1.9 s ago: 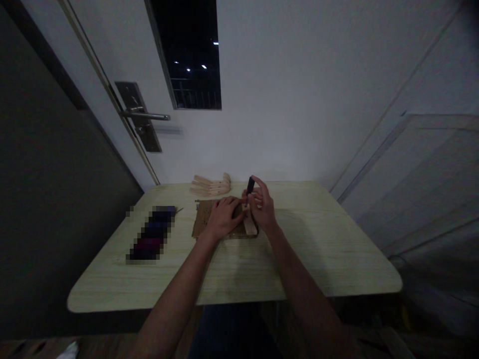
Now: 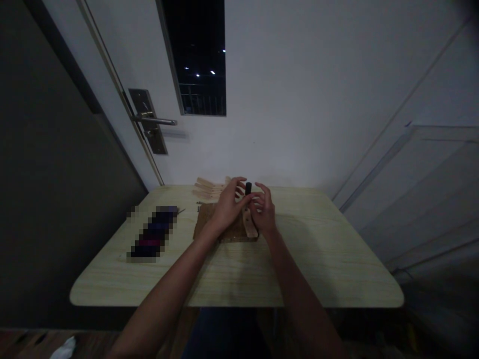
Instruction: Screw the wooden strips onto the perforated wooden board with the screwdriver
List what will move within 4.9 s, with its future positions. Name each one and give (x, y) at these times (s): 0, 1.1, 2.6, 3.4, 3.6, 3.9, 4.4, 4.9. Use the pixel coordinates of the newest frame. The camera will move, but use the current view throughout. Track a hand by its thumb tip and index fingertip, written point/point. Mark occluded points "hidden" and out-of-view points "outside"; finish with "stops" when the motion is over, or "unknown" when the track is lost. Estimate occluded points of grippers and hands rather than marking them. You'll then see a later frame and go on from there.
right hand: (249, 200)/(254, 185) (250, 204)/(246, 205) stops

